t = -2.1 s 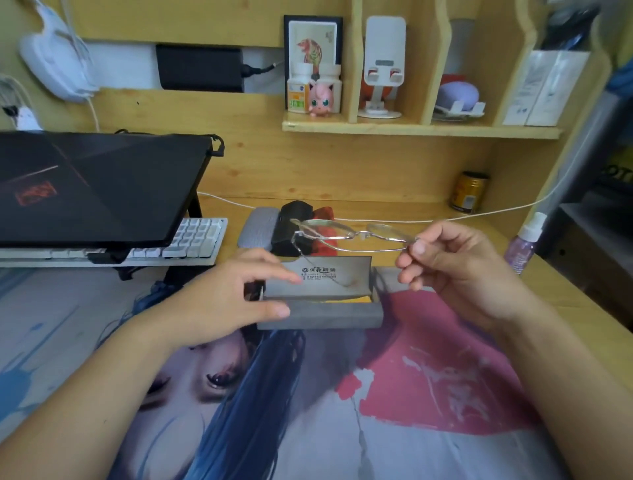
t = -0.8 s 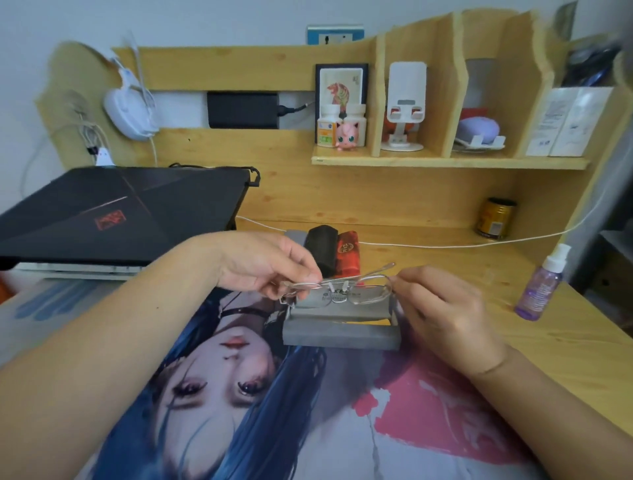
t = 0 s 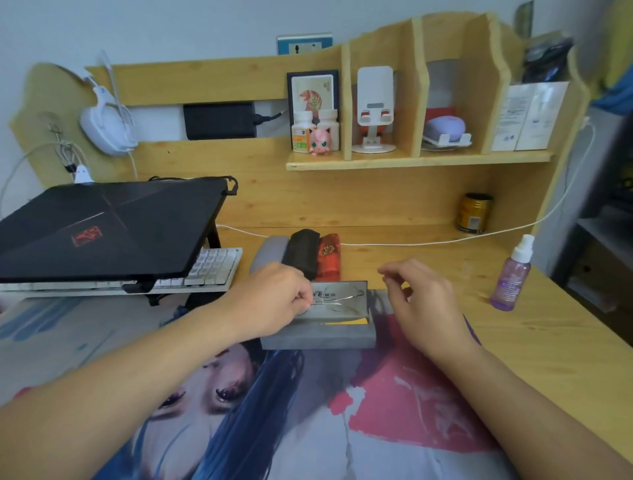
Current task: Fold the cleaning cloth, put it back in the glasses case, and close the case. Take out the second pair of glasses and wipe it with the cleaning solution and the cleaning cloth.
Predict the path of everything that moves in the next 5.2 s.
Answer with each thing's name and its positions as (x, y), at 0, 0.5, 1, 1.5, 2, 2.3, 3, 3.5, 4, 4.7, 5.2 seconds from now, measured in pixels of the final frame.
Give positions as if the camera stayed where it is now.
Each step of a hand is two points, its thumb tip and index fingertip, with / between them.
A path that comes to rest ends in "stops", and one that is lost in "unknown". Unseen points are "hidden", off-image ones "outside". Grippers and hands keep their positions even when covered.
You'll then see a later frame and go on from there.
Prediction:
thin metal-framed glasses: (326, 300) (325, 319) (328, 321) (317, 320) hidden hidden hidden hidden hidden hidden hidden
gray angular glasses case: (321, 322) (321, 322) (321, 322) (321, 322) (323, 329) (374, 254) (362, 255) (353, 247) (358, 248) stops
left hand: (304, 299)/(302, 310) (307, 311)/(308, 318) (293, 302)/(321, 314) (240, 268)/(256, 260) (300, 347)/(310, 301) (283, 295)/(279, 259) (279, 293)/(279, 267) (279, 294)/(281, 270) (280, 295)/(281, 272) (280, 297)/(282, 274) (269, 292)/(274, 272)
right hand: (390, 278)/(381, 272) (395, 283)/(382, 278) (388, 285)/(371, 283) (385, 261)/(360, 269) (355, 353)/(332, 300) (376, 280)/(386, 244) (358, 269)/(359, 251) (333, 270)/(341, 238) (311, 275)/(331, 257) (311, 270)/(334, 252) (343, 259)/(351, 236)

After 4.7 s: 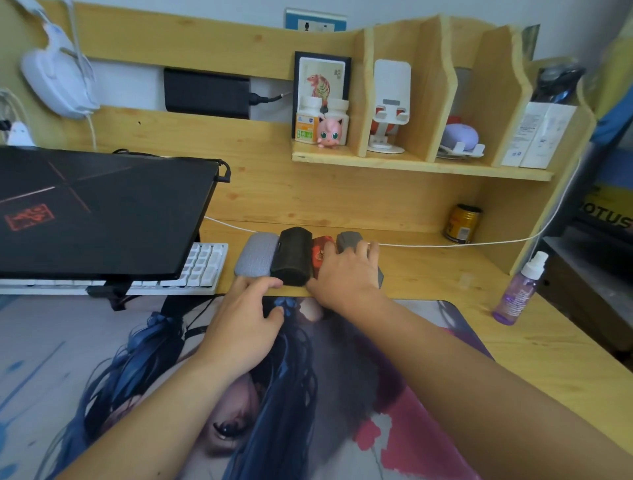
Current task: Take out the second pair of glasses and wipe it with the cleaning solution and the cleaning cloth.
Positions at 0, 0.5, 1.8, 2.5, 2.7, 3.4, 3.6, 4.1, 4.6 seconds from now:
red glasses case: (320, 252) (342, 255) (343, 343) (347, 336) (347, 331) (338, 317) (337, 316) (334, 317) (343, 319)
brown-framed glasses: hidden hidden hidden (346, 347) (346, 347) (336, 328) (344, 322) (367, 371) (364, 379)
red cleaning cloth: hidden hidden hidden hidden hidden (379, 338) (379, 338) (379, 338) (361, 337)
left hand: (280, 304)/(283, 278) (269, 299)/(275, 276) (323, 370)/(326, 311) (329, 372)/(321, 272) (332, 367)/(324, 280) (308, 358)/(316, 279) (305, 357)/(310, 279) (304, 353)/(309, 279) (315, 354)/(321, 277)
right hand: (311, 274)/(335, 255) (362, 266)/(367, 240) (368, 358)/(361, 332) (379, 298)/(399, 324) (382, 289)/(379, 305) (375, 318)/(372, 316) (384, 306)/(384, 308) (418, 363)/(418, 360) (371, 312)/(367, 314)

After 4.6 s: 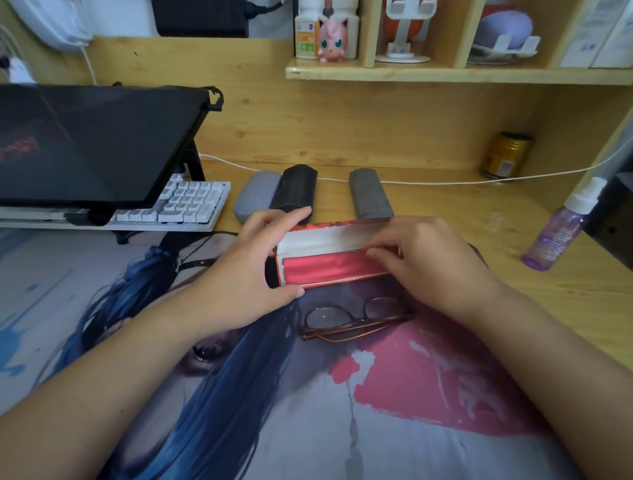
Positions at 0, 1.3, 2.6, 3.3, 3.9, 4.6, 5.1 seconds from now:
red glasses case: (331, 254) (326, 254) (331, 222) stops
brown-framed glasses: (356, 318) (356, 318) (355, 316) (340, 246) (336, 258) (347, 240) (365, 203)
red cleaning cloth: (331, 267) (322, 270) hidden (443, 276) stops
left hand: (303, 290)/(309, 209) (305, 293)/(309, 211) (310, 340)/(282, 325) (294, 257)/(285, 271) (289, 276)/(274, 294) (293, 259)/(300, 241) (314, 192)/(325, 186)
right hand: (369, 250)/(364, 252) (382, 248)/(374, 262) (411, 319)/(416, 305) (384, 241)/(398, 229) (383, 235)/(381, 233) (405, 212)/(409, 215) (503, 195)/(505, 167)

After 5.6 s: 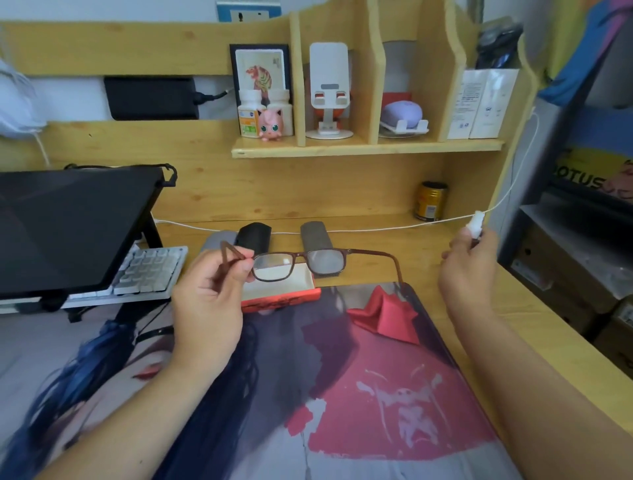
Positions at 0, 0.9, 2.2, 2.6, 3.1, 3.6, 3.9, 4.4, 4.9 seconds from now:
brown-framed glasses: (300, 260) (282, 249) (303, 258) (300, 250) (307, 257) (299, 256) (303, 262) (322, 285) (317, 285)
red cleaning cloth: (388, 315) (388, 315) (388, 315) (388, 315) (388, 315) (388, 315) (388, 315) (388, 315) (367, 313)
purple spray bottle: (475, 236) (308, 317) (355, 307) (316, 311) (323, 311) (330, 311) (427, 262) (456, 260) (456, 260)
left hand: (243, 261)/(252, 255) (239, 258)/(243, 252) (259, 264)/(264, 261) (254, 265)/(259, 263) (261, 273)/(264, 270) (254, 272)/(256, 268) (258, 276)/(263, 271) (271, 288)/(280, 282) (267, 284)/(276, 281)
right hand: (469, 226)/(464, 227) (301, 288)/(287, 301) (351, 247)/(344, 292) (331, 248)/(326, 317) (302, 274)/(320, 322) (359, 249)/(348, 302) (453, 204)/(438, 233) (503, 211)/(507, 208) (381, 333)/(386, 321)

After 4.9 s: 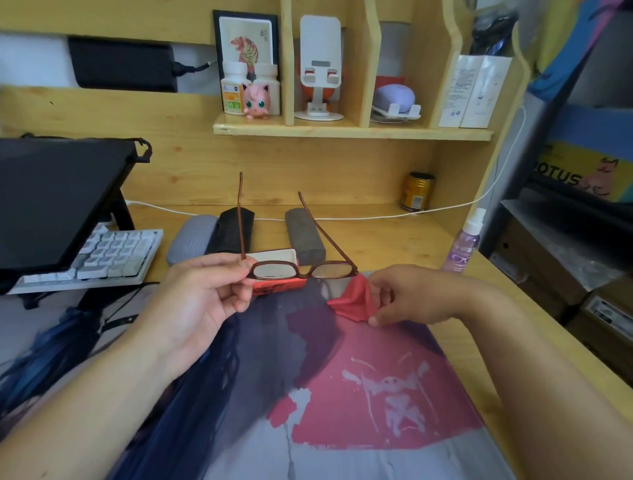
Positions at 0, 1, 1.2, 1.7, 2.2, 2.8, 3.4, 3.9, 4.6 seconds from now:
brown-framed glasses: (304, 270) (315, 314) (314, 315) (308, 307) (307, 304) (312, 309) (315, 320) (307, 342) (313, 333)
red cleaning cloth: (355, 300) (373, 244) (372, 266) (330, 241) (296, 271) (312, 265) (256, 320) (253, 350) (267, 358)
left hand: (250, 269)/(260, 265) (275, 275)/(291, 265) (277, 274)/(292, 268) (269, 270)/(284, 261) (264, 267)/(279, 255) (268, 270)/(280, 259) (274, 278)/(286, 266) stops
right hand: (368, 321)/(373, 309) (418, 189)/(406, 179) (377, 188)/(364, 193) (345, 231)/(364, 225) (329, 214)/(338, 231) (322, 204)/(322, 239) (300, 310)/(293, 284) (296, 347)/(281, 334) (277, 312)/(278, 322)

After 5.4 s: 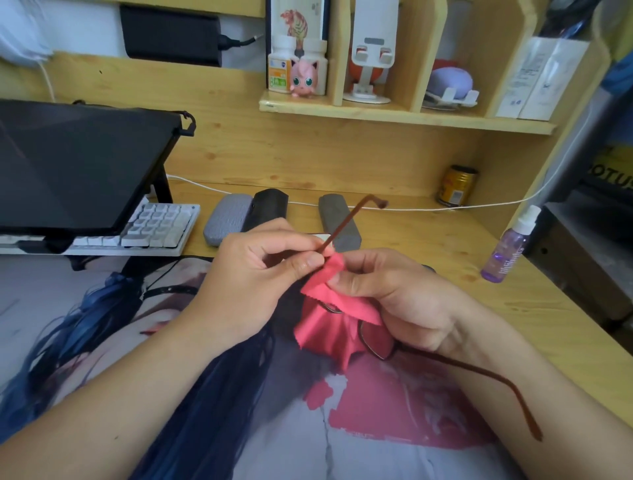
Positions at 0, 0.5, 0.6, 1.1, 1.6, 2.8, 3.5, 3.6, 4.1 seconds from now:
brown-framed glasses: (356, 319) (357, 325) (352, 317) (359, 331) (345, 302) (360, 340) (334, 296) (338, 300) (339, 317)
red cleaning cloth: (334, 312) (332, 315) (337, 307) (332, 319) (378, 272) (329, 323) (372, 268) (353, 282) (324, 328)
left hand: (321, 257)/(334, 245) (330, 261)/(338, 250) (320, 256)/(330, 245) (336, 269)/(340, 258) (309, 246)/(327, 237) (338, 265)/(346, 255) (298, 247)/(308, 239) (302, 249)/(311, 239) (321, 254)/(327, 245)
right hand: (321, 289)/(305, 282) (320, 293)/(306, 282) (329, 286)/(308, 285) (318, 309)/(306, 298) (377, 253)/(358, 245) (327, 307)/(309, 287) (375, 235)/(353, 246) (370, 259)/(343, 264) (320, 322)/(315, 303)

